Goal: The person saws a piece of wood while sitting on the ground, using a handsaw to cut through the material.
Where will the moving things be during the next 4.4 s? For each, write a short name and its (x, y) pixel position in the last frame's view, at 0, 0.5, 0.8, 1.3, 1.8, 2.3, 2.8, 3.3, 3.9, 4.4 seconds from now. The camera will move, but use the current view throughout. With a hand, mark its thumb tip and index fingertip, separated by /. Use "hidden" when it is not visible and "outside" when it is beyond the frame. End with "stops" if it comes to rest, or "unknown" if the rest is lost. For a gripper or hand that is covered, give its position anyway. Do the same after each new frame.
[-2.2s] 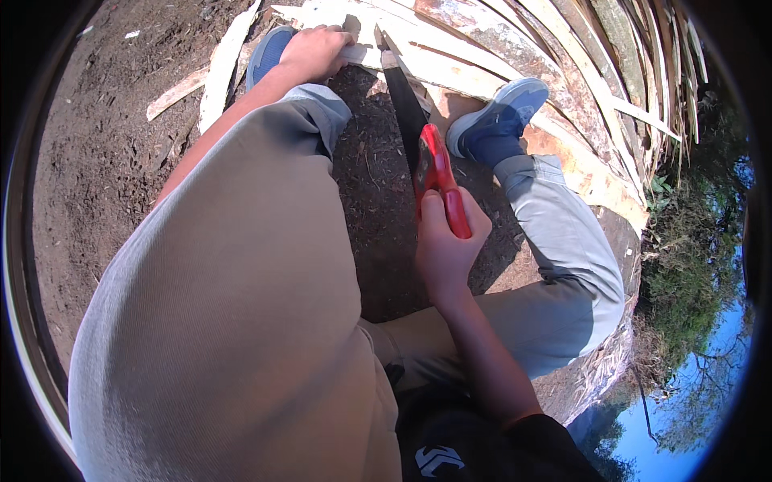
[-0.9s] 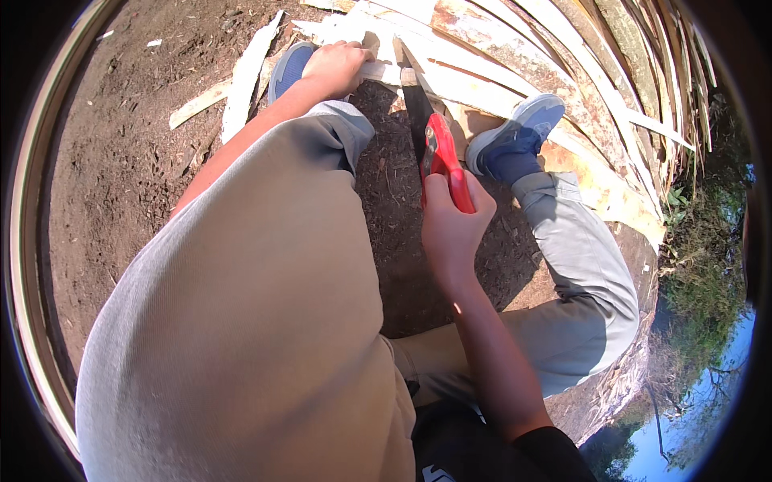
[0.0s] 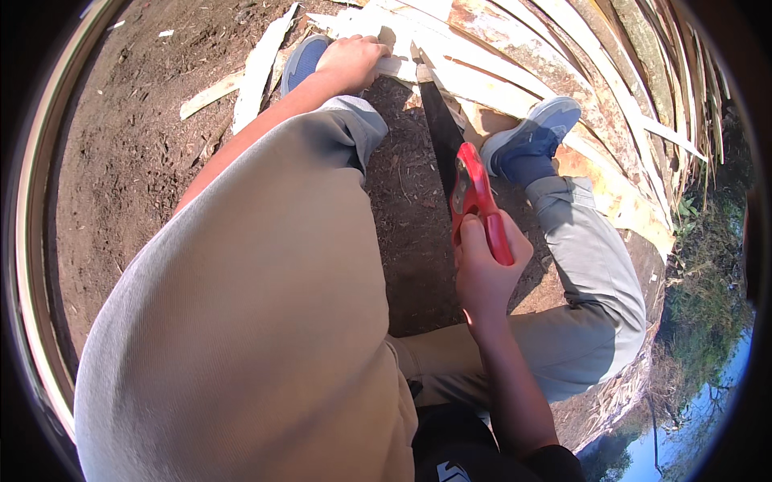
red-handled handsaw: (464, 163) (449, 124) (454, 136) (454, 135) (459, 172) (444, 128) (449, 199) (451, 187) (458, 163) (452, 164)
right hand: (460, 210)/(461, 226) (445, 181)/(449, 201) (457, 198)/(460, 215) (453, 198)/(455, 211) (452, 214)/(456, 231) (446, 188)/(444, 199) (453, 245)/(450, 251) (448, 237)/(447, 252) (446, 222)/(444, 236) (448, 216)/(448, 226)

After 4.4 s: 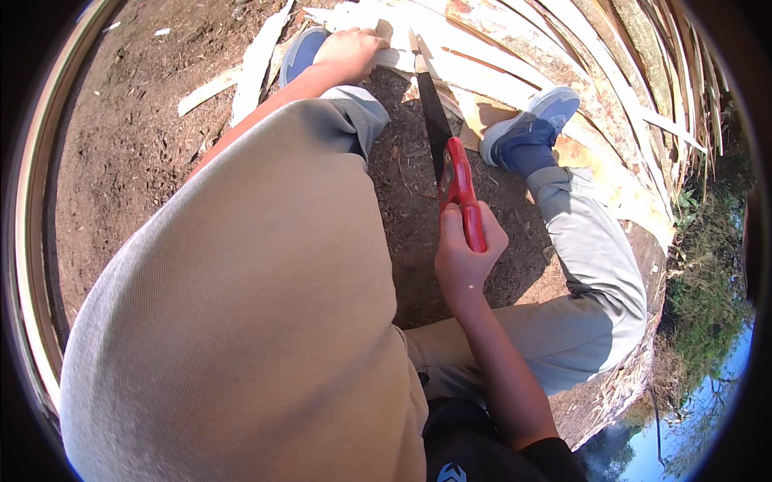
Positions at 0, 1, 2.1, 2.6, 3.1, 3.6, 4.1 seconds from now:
red-handled handsaw: (452, 153) (442, 111) (440, 104) (441, 120) (452, 135) (439, 188) (456, 186)
right hand: (450, 205)/(449, 215) (439, 159)/(440, 171) (435, 149)/(438, 167) (436, 167)/(439, 184) (454, 188)/(456, 204) (433, 251)/(433, 256) (458, 239)/(458, 249)

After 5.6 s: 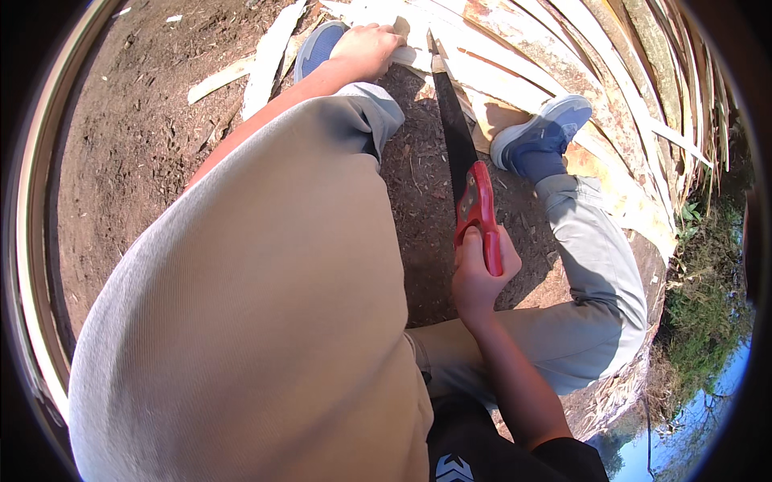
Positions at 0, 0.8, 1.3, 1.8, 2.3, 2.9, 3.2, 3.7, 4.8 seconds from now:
red-handled handsaw: (473, 177) (453, 127) (460, 157) (457, 177) (460, 182) (444, 114) (478, 177) (466, 214) (445, 131)
right hand: (463, 224)/(462, 229) (445, 185)/(444, 198) (449, 208)/(450, 217) (449, 219)/(452, 230) (444, 220)/(441, 229) (438, 162)/(441, 174) (459, 231)/(463, 240) (466, 259)/(465, 265) (430, 169)/(433, 187)

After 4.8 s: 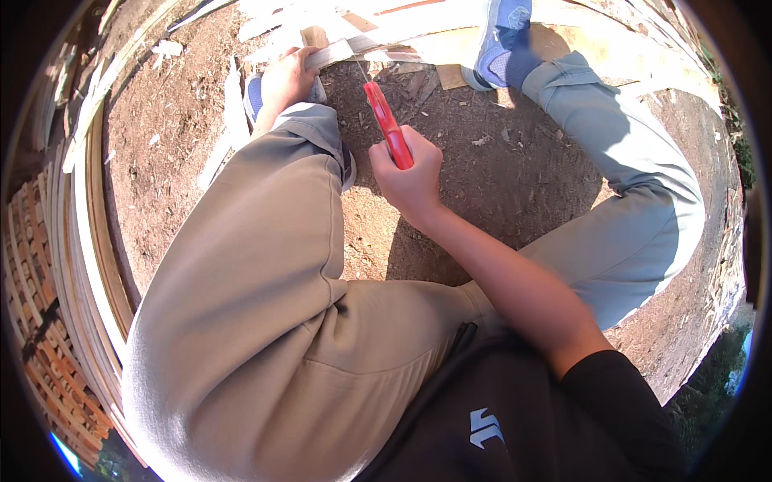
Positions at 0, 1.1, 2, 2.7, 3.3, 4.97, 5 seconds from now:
red-handled handsaw: (376, 102) (421, 94) (481, 76) (430, 117) (417, 131) (408, 140) (403, 135)
right hand: (386, 141)/(397, 154) (443, 149)/(451, 154) (512, 169)/(515, 176) (453, 168)/(460, 185) (436, 180)/(446, 198) (433, 201)/(440, 205) (425, 199)/(433, 204)

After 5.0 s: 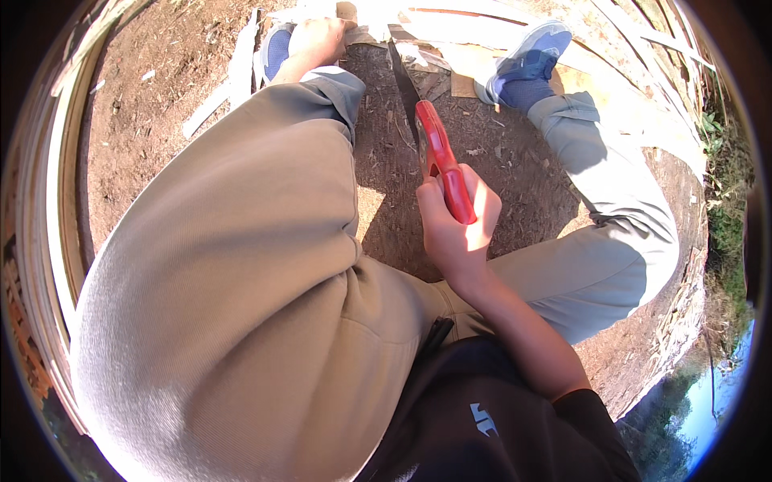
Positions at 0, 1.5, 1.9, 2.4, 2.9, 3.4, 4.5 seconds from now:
red-handled handsaw: (426, 123) (437, 125) (454, 118) (441, 89) (538, 155) (429, 75) (435, 99)
right hand: (431, 188)/(438, 195) (440, 192)/(453, 204) (456, 180)/(469, 193) (453, 128)/(458, 152) (553, 244)/(551, 256) (441, 118)/(442, 131) (447, 139)/(449, 160)

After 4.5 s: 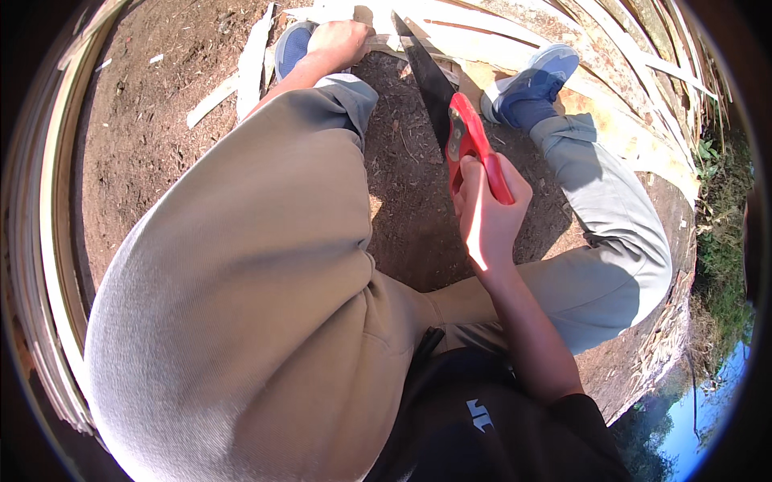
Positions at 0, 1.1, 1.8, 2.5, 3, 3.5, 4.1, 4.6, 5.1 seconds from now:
red-handled handsaw: (456, 116) (464, 129) (453, 102) (452, 82) (451, 109) (463, 146) (448, 78) (444, 127) (468, 123)
left hand: (369, 48)/(371, 34) (375, 40)/(373, 29) (368, 38)/(361, 38) (372, 37)/(365, 38) (371, 46)/(368, 38) (367, 40)/(364, 34) (375, 19)/(377, 18) (361, 36)/(360, 34) (369, 40)/(366, 40)
right hand: (462, 155)/(462, 175) (469, 169)/(467, 185) (467, 146)/(465, 154) (467, 128)/(465, 138) (469, 158)/(464, 169) (470, 186)/(467, 196) (465, 116)/(463, 128) (454, 163)/(454, 177) (470, 159)/(470, 169)

